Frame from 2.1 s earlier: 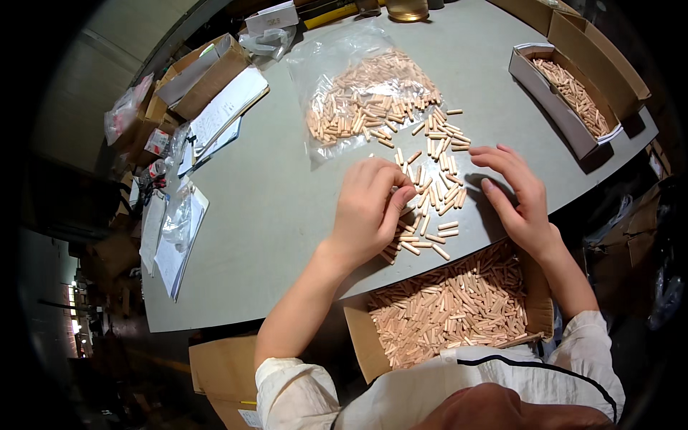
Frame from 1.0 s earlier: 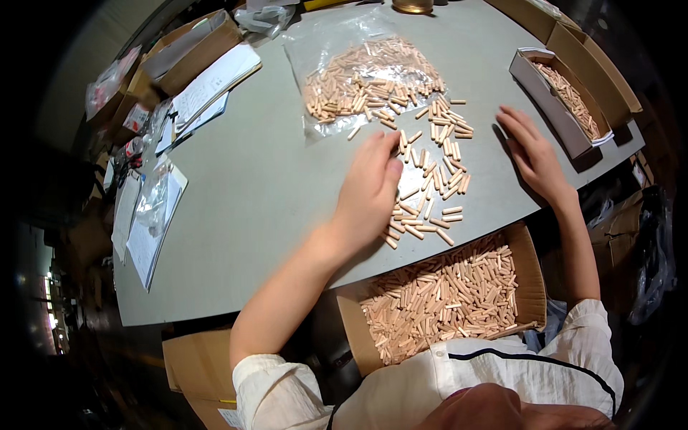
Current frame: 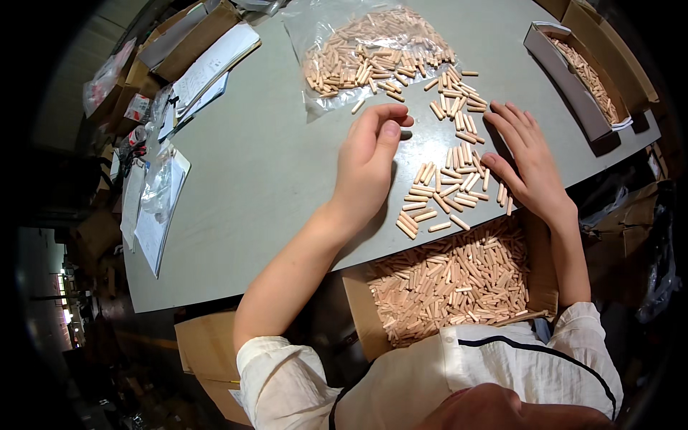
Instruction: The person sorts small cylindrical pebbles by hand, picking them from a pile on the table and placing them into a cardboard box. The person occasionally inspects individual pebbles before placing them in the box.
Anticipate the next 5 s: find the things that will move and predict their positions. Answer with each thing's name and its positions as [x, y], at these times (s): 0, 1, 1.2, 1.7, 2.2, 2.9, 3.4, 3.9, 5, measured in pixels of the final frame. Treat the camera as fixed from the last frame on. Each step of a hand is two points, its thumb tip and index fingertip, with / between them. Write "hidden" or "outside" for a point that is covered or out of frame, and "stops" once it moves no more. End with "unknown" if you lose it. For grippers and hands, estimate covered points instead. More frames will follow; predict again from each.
left hand: [395, 125]/[406, 112] [406, 145]/[398, 108] [405, 147]/[401, 112] [418, 165]/[427, 130] [421, 172]/[436, 137] [427, 170]/[438, 145] [419, 163]/[424, 148] [435, 180]/[453, 147] [389, 129]/[408, 127]
right hand: [488, 154]/[493, 115] [491, 151]/[500, 113] [491, 152]/[500, 113] [486, 156]/[494, 115] [491, 160]/[488, 131] [455, 167]/[460, 158] [453, 167]/[455, 161] [485, 148]/[481, 144] [509, 176]/[493, 148]

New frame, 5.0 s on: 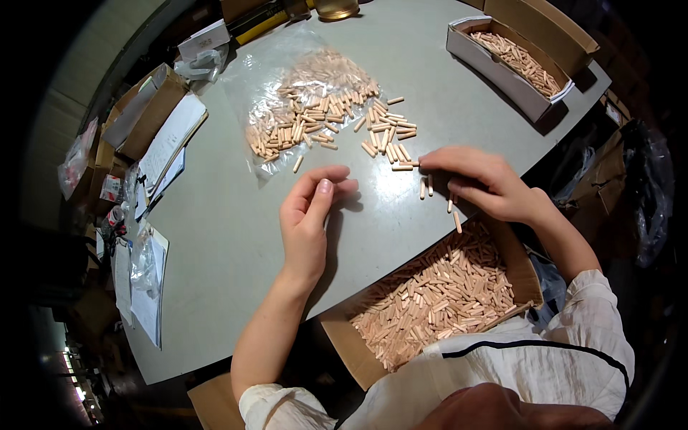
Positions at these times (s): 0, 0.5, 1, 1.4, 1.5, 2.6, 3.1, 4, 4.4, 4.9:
bunch of small wooden dowels: [387, 134] [387, 134] [370, 175] [377, 180] [385, 180] stops
left hand: [327, 181]/[345, 173] [330, 178]/[331, 160] [388, 219]/[323, 160] [389, 220]/[344, 157] [386, 219]/[349, 158] [350, 186]/[331, 158] [375, 205]/[363, 159] [363, 199]/[339, 158] stops
right hand: [453, 189]/[429, 169] [431, 146]/[408, 132] [384, 211]/[358, 154] [430, 126]/[412, 108] [436, 114]/[413, 107] [375, 153]/[374, 140] [505, 23]/[502, 14] [377, 145]/[368, 140] [380, 132]/[367, 126] [386, 132]/[387, 126]

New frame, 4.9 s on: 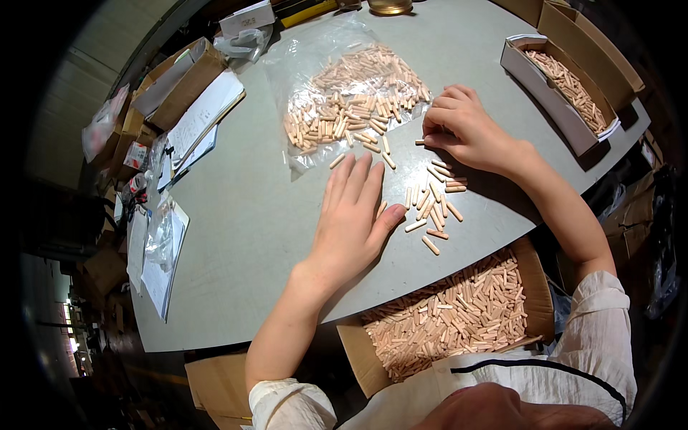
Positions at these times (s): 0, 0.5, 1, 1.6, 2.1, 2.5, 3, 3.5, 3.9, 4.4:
left hand: [393, 208]/[378, 166] [392, 208]/[370, 161] [385, 197]/[358, 150] [382, 203]/[374, 168] [382, 202]/[374, 169] [381, 201]/[377, 168] [365, 194]/[375, 167] [383, 210]/[393, 207] [341, 188]/[356, 162] [357, 193]/[371, 167]
right hand: [430, 140]/[432, 134] [428, 129]/[431, 128] [546, 49]/[544, 44] [445, 145]/[423, 139] [451, 182]/[451, 163] [448, 157]/[433, 151] [454, 168]/[447, 162] [475, 221]/[461, 220] [438, 177]/[412, 170] [435, 160]/[423, 163]

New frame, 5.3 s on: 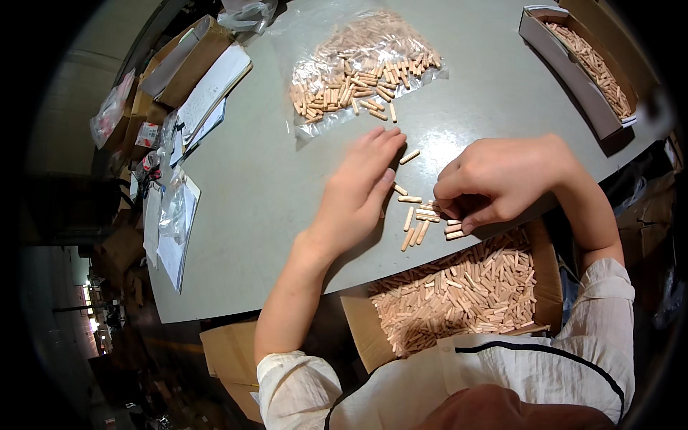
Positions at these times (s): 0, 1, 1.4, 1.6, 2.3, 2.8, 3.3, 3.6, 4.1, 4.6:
small wooden dowel: [410, 157] [423, 128] [416, 132] [415, 140] [426, 169] [420, 160] [417, 152] [413, 140] [408, 142] [436, 62]
left hand: [388, 173]/[402, 139] [405, 150]/[423, 149] [410, 135]/[410, 137] [411, 143]/[415, 143] [424, 169]/[425, 172] [420, 170]/[411, 173] [411, 156]/[401, 157] [397, 138]/[403, 152] [395, 138]/[399, 150] [351, 129]/[362, 141]
right hand: [472, 233]/[467, 213] [442, 132]/[444, 126] [431, 137]/[437, 134] [428, 135]/[434, 139] [431, 162]/[439, 154] [425, 162]/[433, 156] [419, 151]/[426, 145] [418, 129]/[423, 139] [417, 132]/[423, 142] [445, 56]/[447, 80]

